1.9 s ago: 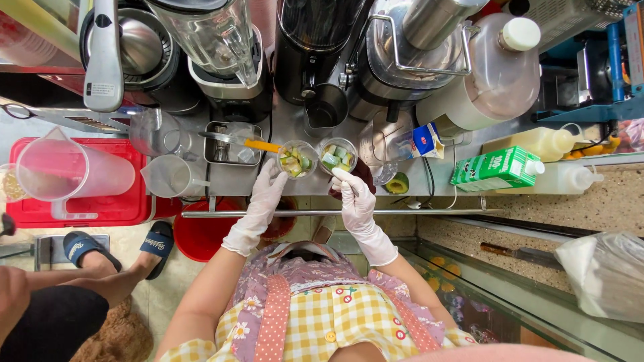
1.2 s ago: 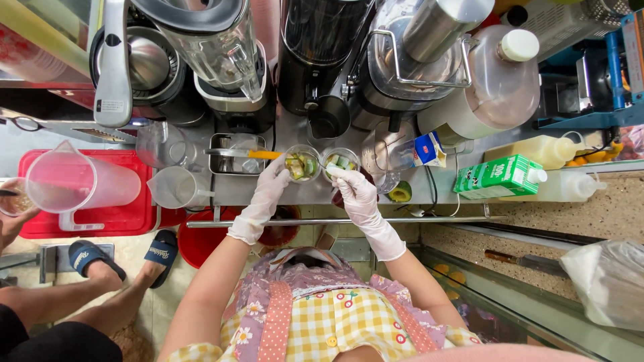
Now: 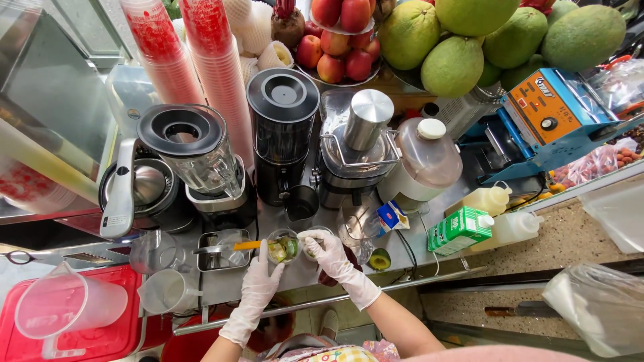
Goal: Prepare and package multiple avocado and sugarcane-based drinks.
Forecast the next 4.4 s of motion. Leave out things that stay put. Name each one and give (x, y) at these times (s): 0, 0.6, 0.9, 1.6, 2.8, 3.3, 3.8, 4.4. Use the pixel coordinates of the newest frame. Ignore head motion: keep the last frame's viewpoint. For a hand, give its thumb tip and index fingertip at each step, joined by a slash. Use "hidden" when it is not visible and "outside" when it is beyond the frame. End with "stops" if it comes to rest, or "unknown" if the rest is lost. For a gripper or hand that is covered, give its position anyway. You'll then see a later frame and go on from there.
left hand: (283, 268)/(261, 239) (283, 268)/(264, 240) (283, 268)/(264, 240) (285, 255)/(277, 226) (194, 282)/(167, 268) (221, 276)/(202, 255) (221, 274)/(205, 257) (153, 308)/(111, 316)
right hand: (306, 240)/(302, 236) (317, 230)/(312, 227) (323, 229)/(325, 220) (262, 285)/(254, 266) (262, 277)/(253, 267) (266, 277)/(258, 264) (294, 284)/(286, 276) (286, 287)/(277, 282)

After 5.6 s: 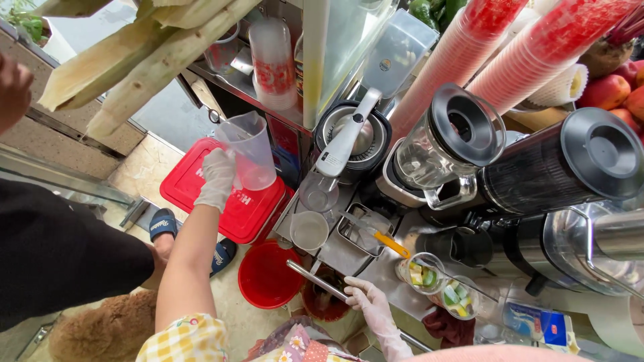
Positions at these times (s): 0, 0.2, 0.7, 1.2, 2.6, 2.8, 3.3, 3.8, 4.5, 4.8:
large clear plastic pitcher: (248, 151) (242, 126) (243, 110) (242, 118) stops
small translucent measuring jug: (309, 231) (309, 231) (309, 231) (309, 231) (309, 231) (301, 226) (331, 250) (342, 254) (379, 282) (378, 281)
plastic cup of yellow pulp: hidden hidden hidden hidden (182, 165) (184, 156) (186, 169) (261, 203) (303, 233) (316, 244)
left hand: (233, 151)/(224, 160) (238, 126)/(230, 132) (259, 131)/(247, 124) (281, 179)/(267, 161) (180, 194)/(193, 193) (174, 185)/(184, 175) (184, 181)/(180, 175) (245, 216)/(250, 198) (290, 237)/(294, 221) (298, 248)/(306, 230)
right hand: (355, 291)/(349, 281) (348, 285)/(343, 275) (340, 281)/(337, 271) (340, 269)/(344, 242) (318, 251)/(328, 243) (315, 249)/(322, 247) (339, 281)/(345, 280) (350, 288)/(355, 288) (369, 308)/(373, 310) (369, 306)/(373, 307)

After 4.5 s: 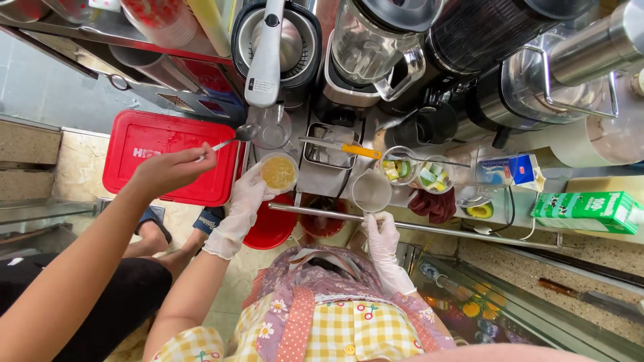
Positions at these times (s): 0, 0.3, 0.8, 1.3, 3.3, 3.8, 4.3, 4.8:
small translucent measuring jug: (371, 191) (371, 190) (354, 198) stops
plastic cup of yellow pulp: (278, 172) (295, 178) (319, 172) (300, 186) stops
plastic cup of yellow pulp: hidden hidden hidden hidden hidden (208, 207) (255, 177) (205, 180)
left hand: (267, 181)/(265, 162) (280, 188)/(281, 167) (309, 179)/(308, 160) (218, 162)/(197, 145) outside (239, 217)/(235, 182) (137, 133)/(113, 102) outside
right hand: (369, 217)/(372, 217) (369, 215)/(372, 215) (355, 239)/(355, 236) (282, 206)/(278, 195) (99, 183)/(105, 170) (249, 206)/(253, 189) (288, 186)/(277, 187) (191, 169)/(191, 164)

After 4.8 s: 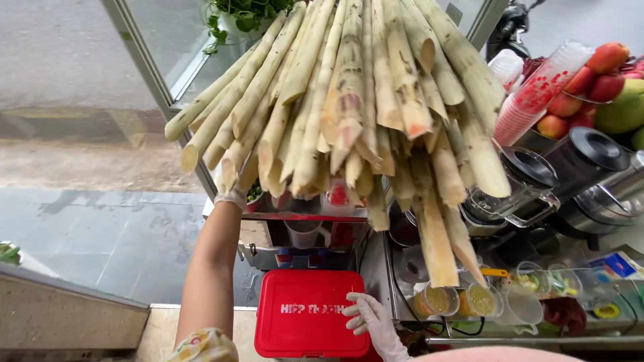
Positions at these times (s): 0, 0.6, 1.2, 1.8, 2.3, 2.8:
peeled sugarcane stalk: hidden hidden hidden hidden outside (276, 272)
left hand: (265, 152)/(262, 135) (251, 151)/(251, 140) (208, 158)/(212, 163) (59, 171)/(75, 173) outside (270, 354)/(294, 342)
right hand: (363, 299)/(351, 297) (332, 291)/(322, 297) (330, 307)/(320, 306) (341, 319)/(331, 317) (316, 345)/(303, 340) (292, 296)/(287, 270)

